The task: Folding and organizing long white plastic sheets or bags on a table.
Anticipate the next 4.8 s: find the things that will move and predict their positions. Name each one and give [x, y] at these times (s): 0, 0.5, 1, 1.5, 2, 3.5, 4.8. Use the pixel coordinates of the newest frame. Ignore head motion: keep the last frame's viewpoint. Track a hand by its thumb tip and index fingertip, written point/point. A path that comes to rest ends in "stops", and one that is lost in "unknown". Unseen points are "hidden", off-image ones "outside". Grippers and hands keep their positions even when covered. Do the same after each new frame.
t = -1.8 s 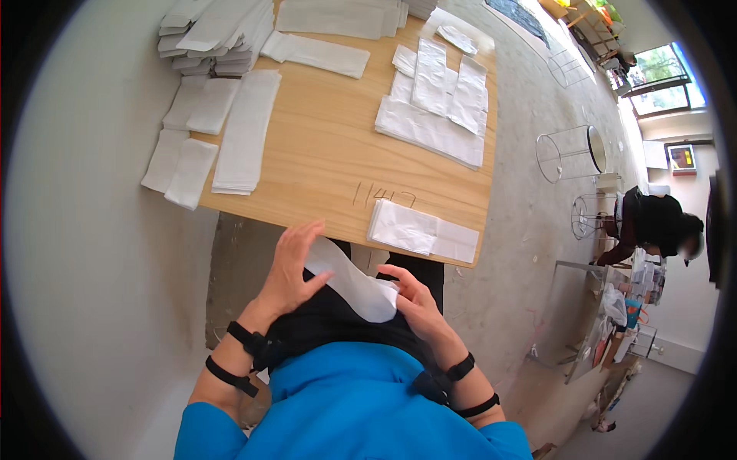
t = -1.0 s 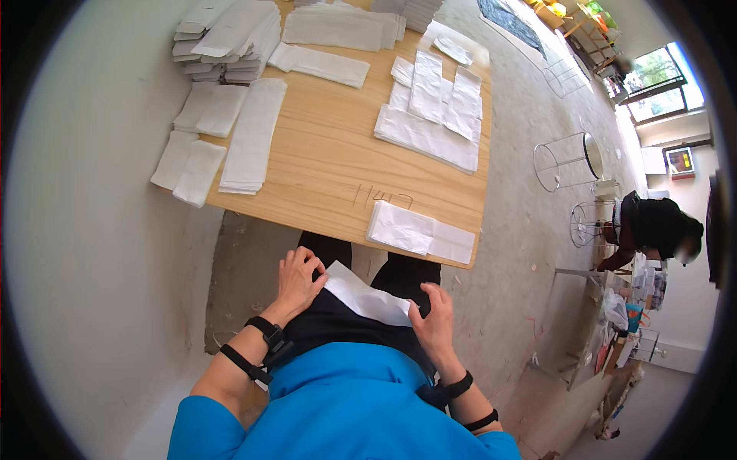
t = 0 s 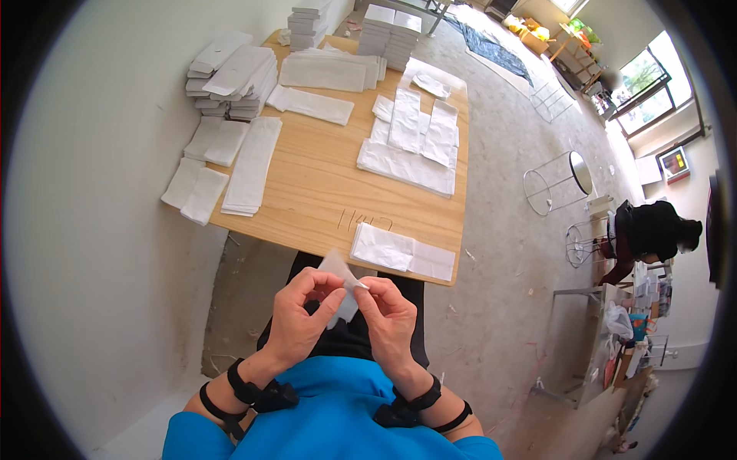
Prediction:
long white plastic strip: [343, 287] [356, 287] [370, 288] [365, 273] [430, 243] [328, 239] [361, 312]
long white plastic strip: [339, 281] [350, 281] [361, 285] [355, 268] [309, 220] [280, 202] [280, 202]
left hand: [339, 293]/[341, 286] [348, 289]/[350, 292] [346, 287]/[345, 289] [345, 275]/[342, 261] [253, 205]/[259, 199] [305, 228]/[311, 218] [382, 276]/[402, 226]
right hand: [358, 292]/[356, 285] [355, 302]/[360, 293] [393, 290]/[388, 284] [374, 282]/[369, 281] [491, 249]/[482, 246] [335, 282]/[339, 271] [385, 314]/[388, 305]

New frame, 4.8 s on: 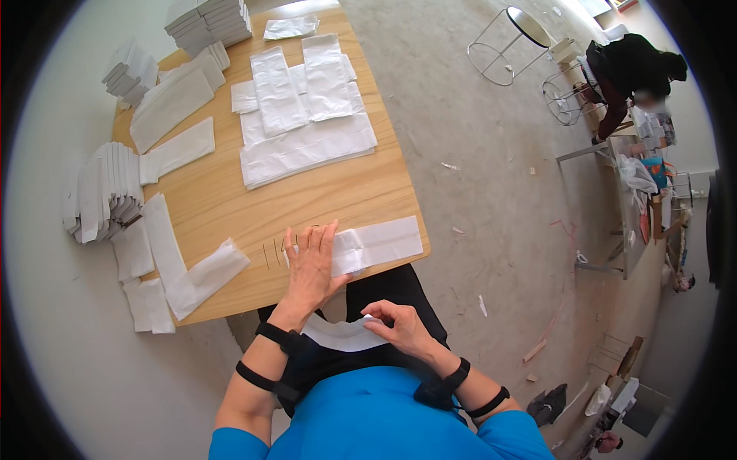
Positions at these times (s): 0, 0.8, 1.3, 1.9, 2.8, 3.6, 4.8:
long white plastic strip: [342, 336] [313, 300] [300, 263] [300, 271] [294, 269] [297, 270] [285, 272]
long white plastic strip: [373, 244] [373, 244] [373, 244] [373, 244] [373, 244] [375, 245] [327, 258]
left hand: [348, 280]/[335, 222] [277, 306]/[275, 305] [257, 273]/[253, 266] [254, 269]/[248, 257] [333, 274]/[331, 266] [350, 264]/[350, 248] [304, 261]/[290, 247]
right hand: [367, 325]/[367, 312] [363, 266]/[365, 258] [351, 247]/[359, 233] [351, 245]/[361, 231] [361, 241]/[358, 236] [416, 235]/[430, 231] [329, 273]/[333, 260]

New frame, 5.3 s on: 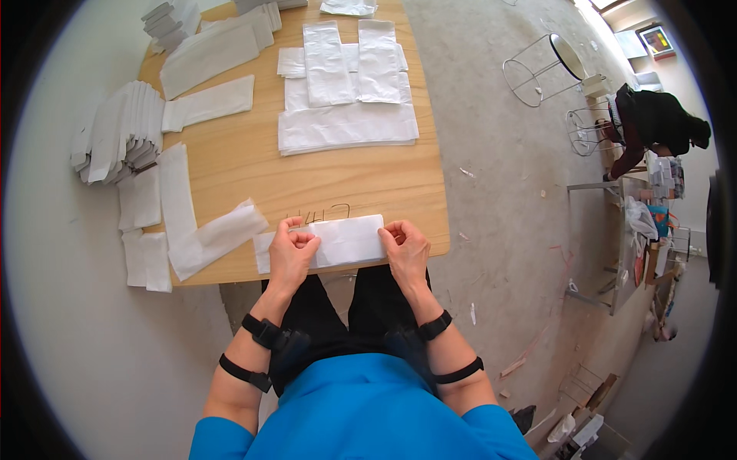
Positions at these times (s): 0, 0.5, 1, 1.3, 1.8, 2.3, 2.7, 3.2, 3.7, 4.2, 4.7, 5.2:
long white plastic strip: [219, 238] [219, 238] [219, 238] [219, 238] [223, 234] [231, 274] [257, 313] [272, 318] [273, 325] [281, 319] [293, 317] [298, 314]
left hand: [318, 238]/[302, 222] [317, 236]/[308, 228] [321, 231]/[322, 226] [192, 268]/[186, 275] [192, 270]/[193, 270] [190, 304]/[188, 295] [217, 317]/[216, 305] [233, 330]/[232, 321] [238, 330]/[237, 320] [246, 345]/[245, 333] [296, 309]/[290, 295] [305, 311]/[298, 293]
right hand: [385, 229]/[389, 232] [387, 230]/[390, 232] [381, 226]/[381, 227] [366, 253]/[366, 252] [242, 272]/[241, 279] [258, 237]/[263, 225] [288, 325]/[277, 283] [305, 309]/[310, 295] [286, 295]/[315, 280] [318, 309]/[323, 290] [325, 316]/[326, 298] [324, 311]/[328, 304]

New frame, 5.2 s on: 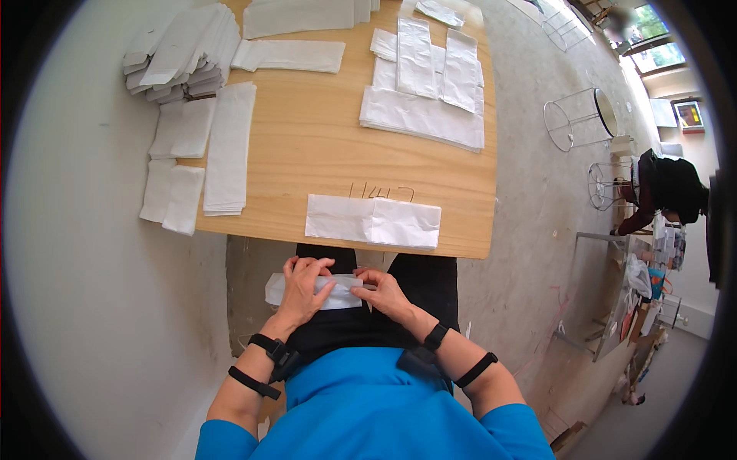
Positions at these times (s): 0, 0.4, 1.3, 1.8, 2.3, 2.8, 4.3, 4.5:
long white plastic strip: [320, 291] [327, 292] [328, 292] [343, 314] [386, 324] [402, 338] [418, 279] [423, 255]
left hand: [334, 288]/[333, 267] [335, 282]/[326, 250] [284, 286]/[281, 276] [347, 329]/[350, 307] [374, 349]/[370, 341] [390, 370]/[385, 365] [362, 292]/[359, 286] [362, 258]/[361, 249]
right hand: [351, 292]/[354, 287] [358, 270]/[358, 275] [366, 289]/[366, 282] [372, 328]/[368, 297] [408, 371]/[440, 355] [441, 375]/[464, 351] [502, 253]/[499, 253] [504, 241]/[499, 241]

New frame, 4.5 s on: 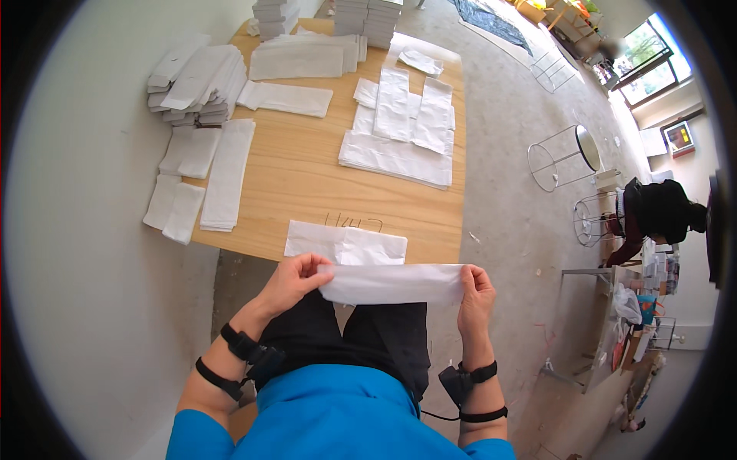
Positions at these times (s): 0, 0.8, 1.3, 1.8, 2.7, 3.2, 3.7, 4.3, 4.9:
long white plastic strip: [391, 283] [391, 261] [392, 257] [389, 263] [394, 260] [396, 260] [397, 260] [417, 259] [417, 259]
left hand: [330, 276]/[331, 269] [345, 242]/[337, 233] [342, 246]/[332, 237] [328, 258]/[322, 250] [358, 263]/[365, 253] [359, 259]/[370, 249] [361, 265]/[375, 248] [281, 249]/[269, 248] [292, 237]/[288, 244]
right hand: [465, 268]/[461, 268] [451, 257]/[451, 261] unknown

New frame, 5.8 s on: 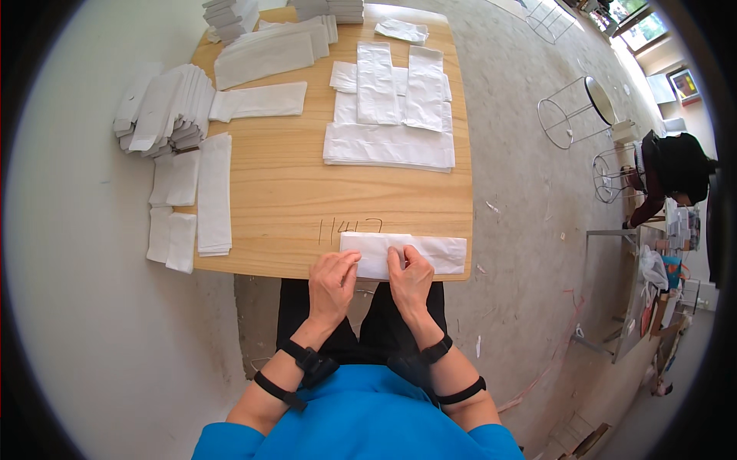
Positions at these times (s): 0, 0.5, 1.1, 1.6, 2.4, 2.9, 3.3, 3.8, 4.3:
left hand: [356, 267]/[359, 258] [347, 263]/[346, 249] [342, 260]/[337, 258] [346, 258]/[338, 258] [349, 254]/[338, 251] [345, 253]/[330, 243] stops
right hand: [393, 249]/[395, 258] [399, 251]/[408, 244] [392, 257]/[399, 252] [394, 257]/[399, 252] [395, 255]/[400, 252] [414, 263]/[416, 262] [402, 260]/[405, 258] [405, 260]/[407, 259] [400, 258]/[402, 253]

